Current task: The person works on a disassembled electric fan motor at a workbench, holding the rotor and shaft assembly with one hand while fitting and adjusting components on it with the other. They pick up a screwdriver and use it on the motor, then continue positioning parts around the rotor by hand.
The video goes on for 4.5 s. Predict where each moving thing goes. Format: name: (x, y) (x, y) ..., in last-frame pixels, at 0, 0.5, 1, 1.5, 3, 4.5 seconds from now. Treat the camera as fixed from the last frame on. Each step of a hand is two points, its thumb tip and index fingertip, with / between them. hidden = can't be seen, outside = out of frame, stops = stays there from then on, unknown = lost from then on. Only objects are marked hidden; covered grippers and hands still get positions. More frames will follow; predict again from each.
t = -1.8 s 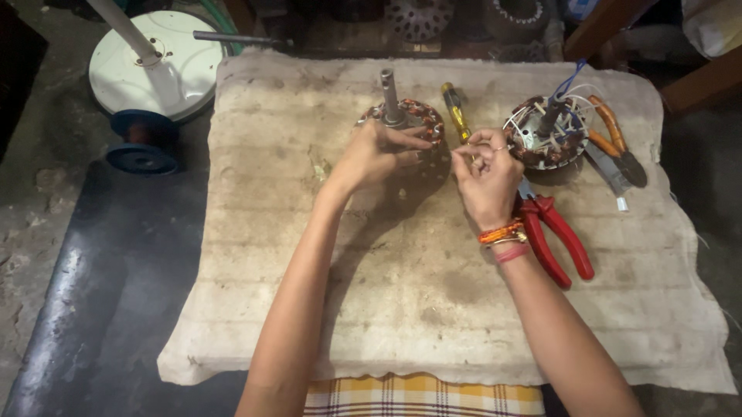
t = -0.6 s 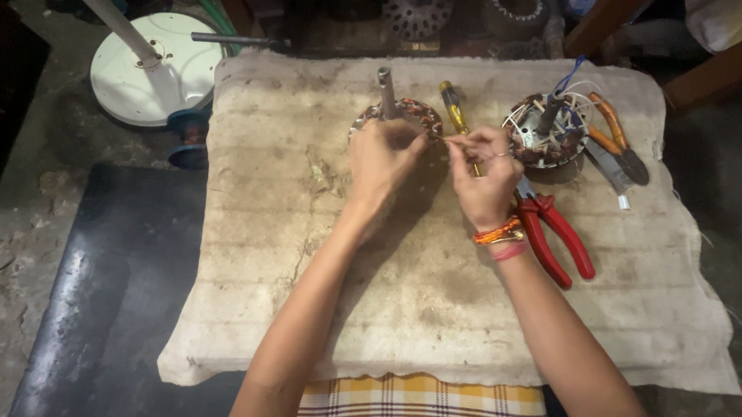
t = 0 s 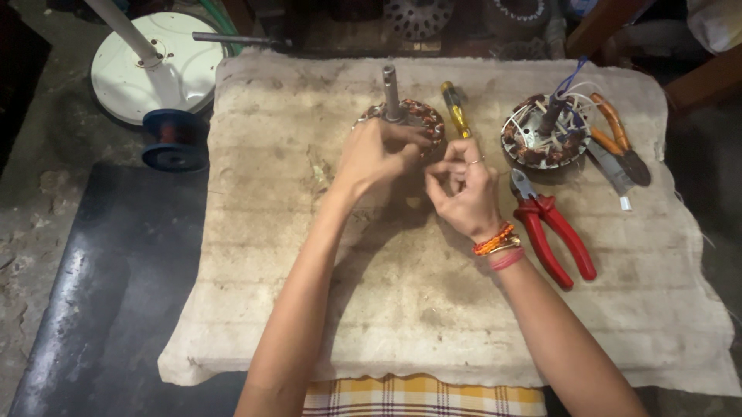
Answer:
left hand: (416, 151)/(424, 140) (419, 152)/(427, 140) (435, 153)/(422, 140) (420, 140)/(423, 115) (418, 154)/(426, 137) (396, 159)/(413, 128)
right hand: (431, 172)/(447, 158) (447, 157)/(467, 140) (459, 148)/(482, 136) (455, 151)/(474, 133) (438, 166)/(453, 139) (435, 133)/(458, 100)

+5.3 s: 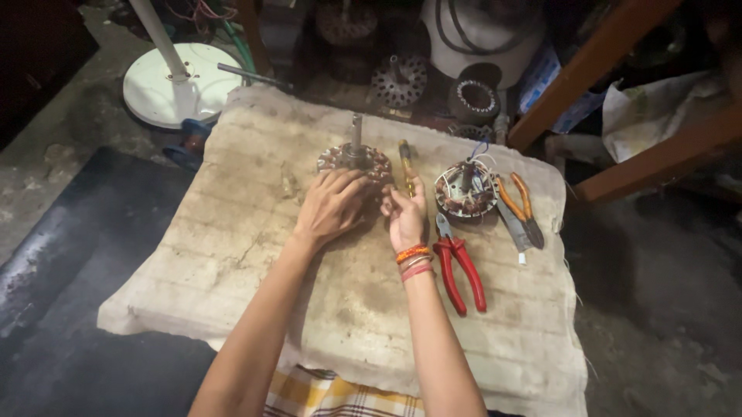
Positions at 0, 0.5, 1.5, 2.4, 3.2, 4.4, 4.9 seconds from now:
left hand: (361, 202)/(369, 175) (365, 208)/(373, 182) (373, 194)/(379, 175) stops
right hand: (392, 181)/(406, 160) (403, 193)/(410, 168) (392, 187)/(405, 166) (392, 185)/(397, 173) (398, 190)/(407, 167) (396, 190)/(414, 168) (395, 187)/(407, 168)

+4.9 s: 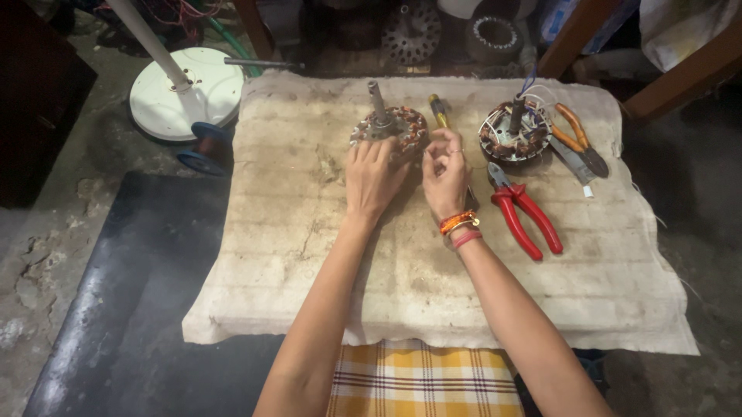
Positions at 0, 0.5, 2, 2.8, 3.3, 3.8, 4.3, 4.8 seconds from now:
left hand: (406, 161)/(397, 135) (413, 159)/(395, 140) (393, 154)/(397, 138) (398, 154)/(398, 139) (403, 156)/(400, 141) (402, 154)/(397, 138) (393, 148)/(393, 139) (361, 173)/(351, 173)
right hand: (426, 150)/(434, 127) (425, 157)/(435, 132) (400, 173)/(420, 151) (415, 167)/(437, 145) (413, 160)/(431, 130) (410, 168)/(429, 130) (412, 166)/(444, 116) (416, 166)/(440, 115)

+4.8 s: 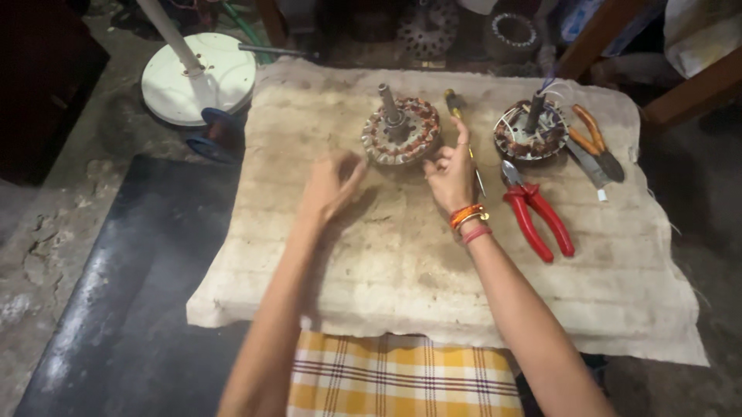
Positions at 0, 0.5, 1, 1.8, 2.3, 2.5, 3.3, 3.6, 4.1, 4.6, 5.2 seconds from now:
copper-wound fan stator with bare steel shaft: (401, 130) (405, 128) (419, 131) (406, 126) stops
left hand: (370, 166)/(361, 166) (274, 137)/(252, 156) (410, 64)/(417, 63) (419, 178)/(424, 147) (405, 165)/(423, 139) (403, 164)/(419, 140) (397, 164)/(417, 138) (401, 161)/(418, 139) (405, 156)/(415, 137) (405, 156)/(415, 137) (405, 154)/(413, 123)
right hand: (426, 162)/(453, 112) (419, 159)/(450, 107) (423, 161)/(454, 113) (430, 160)/(452, 115) (426, 162)/(448, 118) (431, 156)/(448, 118) (450, 148)/(456, 125) (459, 141)/(469, 114) (455, 145)/(466, 112) (462, 145)/(473, 115) (438, 163)/(442, 113)

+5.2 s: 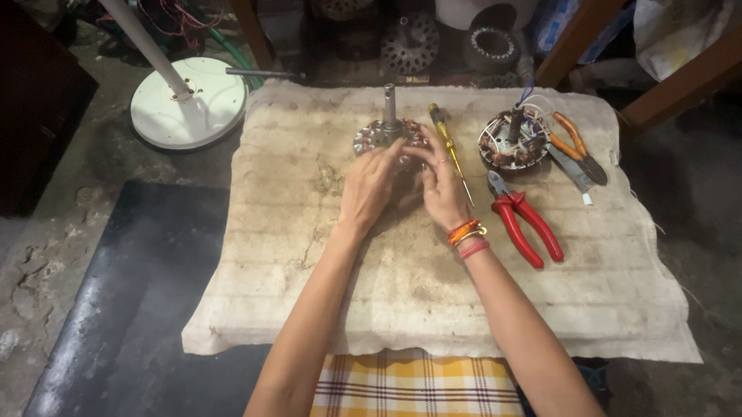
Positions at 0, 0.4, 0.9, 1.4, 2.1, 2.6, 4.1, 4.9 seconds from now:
left hand: (394, 167)/(400, 137) (385, 175)/(410, 148) (389, 176)/(409, 149) (388, 173)/(407, 150) (389, 171)/(406, 150) (388, 171)/(405, 151) (388, 170)/(406, 150) (384, 163)/(372, 133)
right hand: (427, 174)/(428, 126) (415, 171)/(420, 132) (408, 173)/(413, 138) (409, 176)/(418, 148) (407, 179)/(414, 171) (414, 170)/(423, 163) (441, 157)/(449, 145) (430, 170)/(431, 145)

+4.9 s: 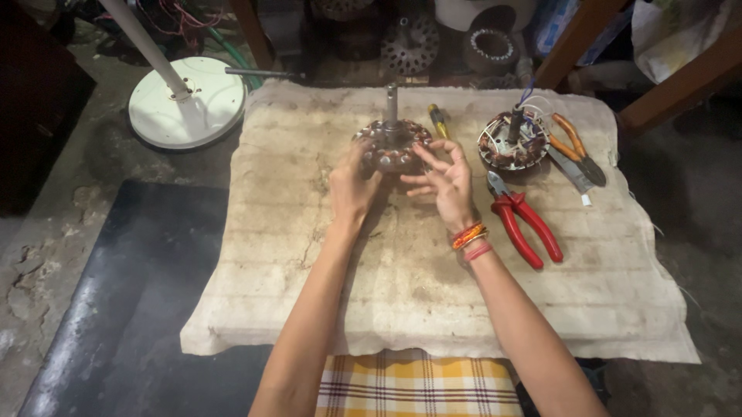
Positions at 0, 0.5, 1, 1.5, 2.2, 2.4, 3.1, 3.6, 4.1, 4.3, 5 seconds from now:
left hand: (383, 164)/(371, 133) (389, 170)/(378, 148) (391, 171)/(377, 150) (389, 173)/(377, 152) (389, 173)/(376, 151) (389, 173)/(377, 152) (387, 171)/(376, 149) (398, 168)/(382, 153) (398, 165)/(381, 152) (399, 173)/(384, 150) (392, 170)/(406, 156)
right hand: (429, 171)/(430, 146) (425, 170)/(430, 144) (424, 158)/(427, 143) (428, 165)/(445, 148) (421, 169)/(443, 155) (419, 166)/(441, 154) (400, 181)/(406, 168) (409, 174)/(419, 157) (421, 169)/(431, 145) (425, 165)/(432, 139) (426, 164)/(436, 135)

